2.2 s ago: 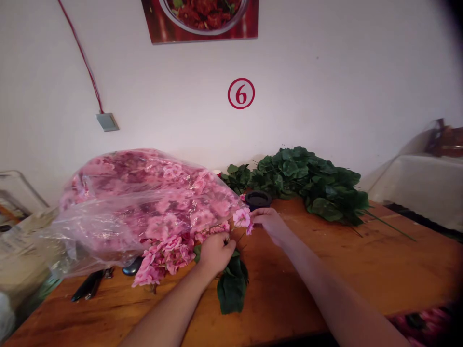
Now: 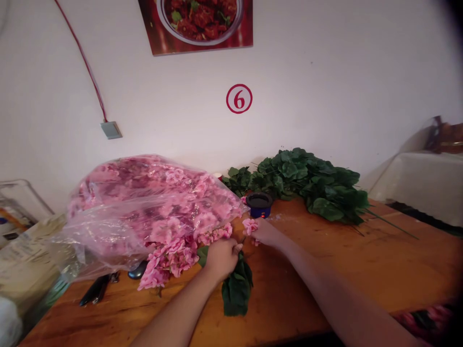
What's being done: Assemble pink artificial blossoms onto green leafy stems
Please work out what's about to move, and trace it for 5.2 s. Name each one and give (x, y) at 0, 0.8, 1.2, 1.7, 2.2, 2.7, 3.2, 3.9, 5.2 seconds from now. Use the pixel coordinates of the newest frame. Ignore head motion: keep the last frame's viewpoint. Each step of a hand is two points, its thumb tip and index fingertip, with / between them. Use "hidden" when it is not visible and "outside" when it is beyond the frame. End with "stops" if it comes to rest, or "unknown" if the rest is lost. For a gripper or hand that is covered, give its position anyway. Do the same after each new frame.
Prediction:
pink blossom sprig: (250, 227) (249, 222) (246, 218) (250, 224) hidden hidden hidden (257, 205) (253, 207)
pink blossom sprig: (224, 232) (224, 232) (226, 232) (226, 228) (241, 232) (231, 237) (231, 237) (249, 228) (249, 228)
left hand: (239, 245)/(236, 253) (230, 234)/(230, 243) (217, 228)/(220, 228) (224, 223)/(222, 227) (241, 239)/(235, 227) (238, 236)/(244, 231) (235, 238)/(241, 234) (205, 224)/(205, 223) (213, 231)/(213, 230)
right hand: (245, 234)/(249, 235) (242, 229)/(243, 227) (241, 223)/(244, 219) (241, 232)/(238, 208) (238, 239)/(237, 212) (234, 237)/(226, 228) (237, 234)/(231, 239) (259, 206)/(259, 204) (257, 209)/(259, 206)

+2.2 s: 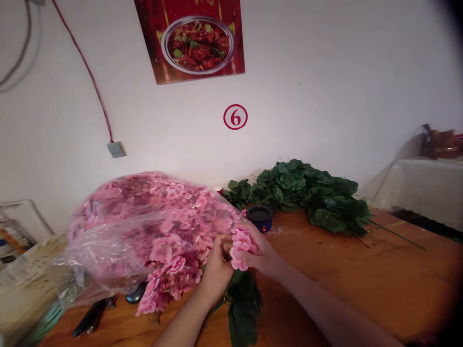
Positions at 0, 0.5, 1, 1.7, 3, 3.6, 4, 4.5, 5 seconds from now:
pink blossom sprig: (241, 249) (232, 254) (232, 254) (250, 244) stops
left hand: (242, 255)/(236, 243) (240, 252)/(245, 247) (237, 255)/(243, 251) (205, 240)/(206, 240) (213, 248)/(214, 247) (219, 250)/(219, 253) (220, 252)/(222, 255) (222, 257)/(222, 257) (218, 257)/(217, 255)
right hand: (238, 256)/(237, 227) (235, 254)/(227, 245) (238, 250)/(232, 256) (259, 220)/(259, 218) (257, 223)/(259, 221) stops

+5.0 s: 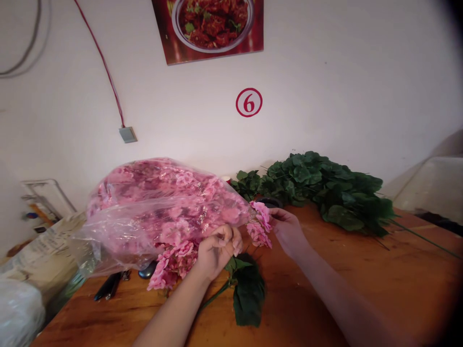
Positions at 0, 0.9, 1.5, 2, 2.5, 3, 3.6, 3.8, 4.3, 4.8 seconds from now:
left hand: (226, 245)/(225, 243) (223, 249)/(224, 243) (223, 249)/(225, 243) (225, 246)/(226, 243) (226, 246)/(224, 244) (231, 245)/(232, 244) (227, 241)/(226, 241) (221, 238)/(219, 235) (229, 244)/(221, 225) (226, 242)/(220, 226)

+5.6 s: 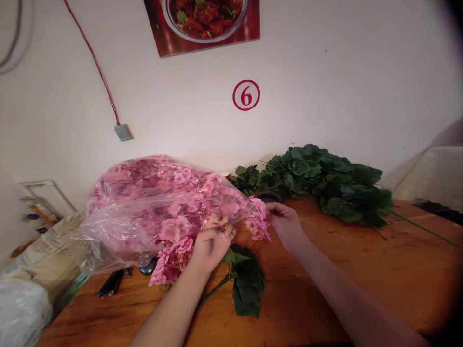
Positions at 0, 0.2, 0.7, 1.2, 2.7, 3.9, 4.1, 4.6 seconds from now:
left hand: (224, 238)/(218, 223) (224, 238)/(218, 224) (227, 241)/(220, 223) (230, 238)/(220, 225) (230, 234)/(222, 219) (233, 237)/(224, 224) stops

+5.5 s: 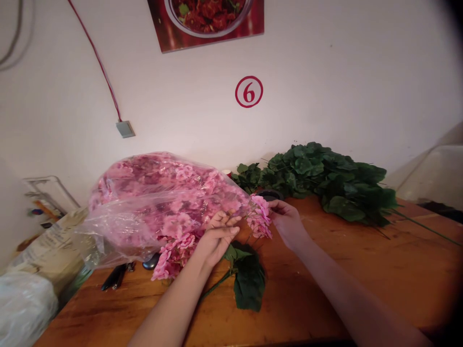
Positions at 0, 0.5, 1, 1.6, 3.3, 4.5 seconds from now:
pink blossom sprig: (260, 207) (259, 208) (283, 195) (280, 195) hidden (273, 200)
green leafy stem: (248, 274) (248, 274) (248, 274) (248, 274) (249, 286) (243, 273)
left hand: (236, 233)/(226, 218) (237, 235)/(228, 218) (240, 229)/(237, 227) (240, 237)/(245, 237) (252, 252)/(248, 254) (250, 237)/(251, 236)
right hand: (264, 211)/(266, 208) (264, 211)/(267, 208) (285, 196)/(285, 193) (286, 196)/(282, 195) unknown

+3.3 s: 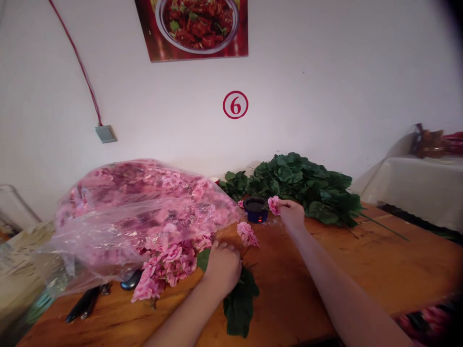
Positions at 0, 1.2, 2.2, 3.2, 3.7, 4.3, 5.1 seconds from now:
pink blossom sprig: hidden (260, 208) (258, 213) (253, 215) (253, 221) (252, 231) (249, 235)
green leafy stem: (239, 297) (233, 284) (232, 284) (230, 284) (227, 286) (225, 289) (225, 290)
left hand: (241, 261)/(238, 263) (239, 245)/(240, 245) (237, 244)/(238, 245) (236, 245)/(238, 246) (236, 247)/(236, 252) (238, 255)/(236, 259) (237, 254)/(236, 259)

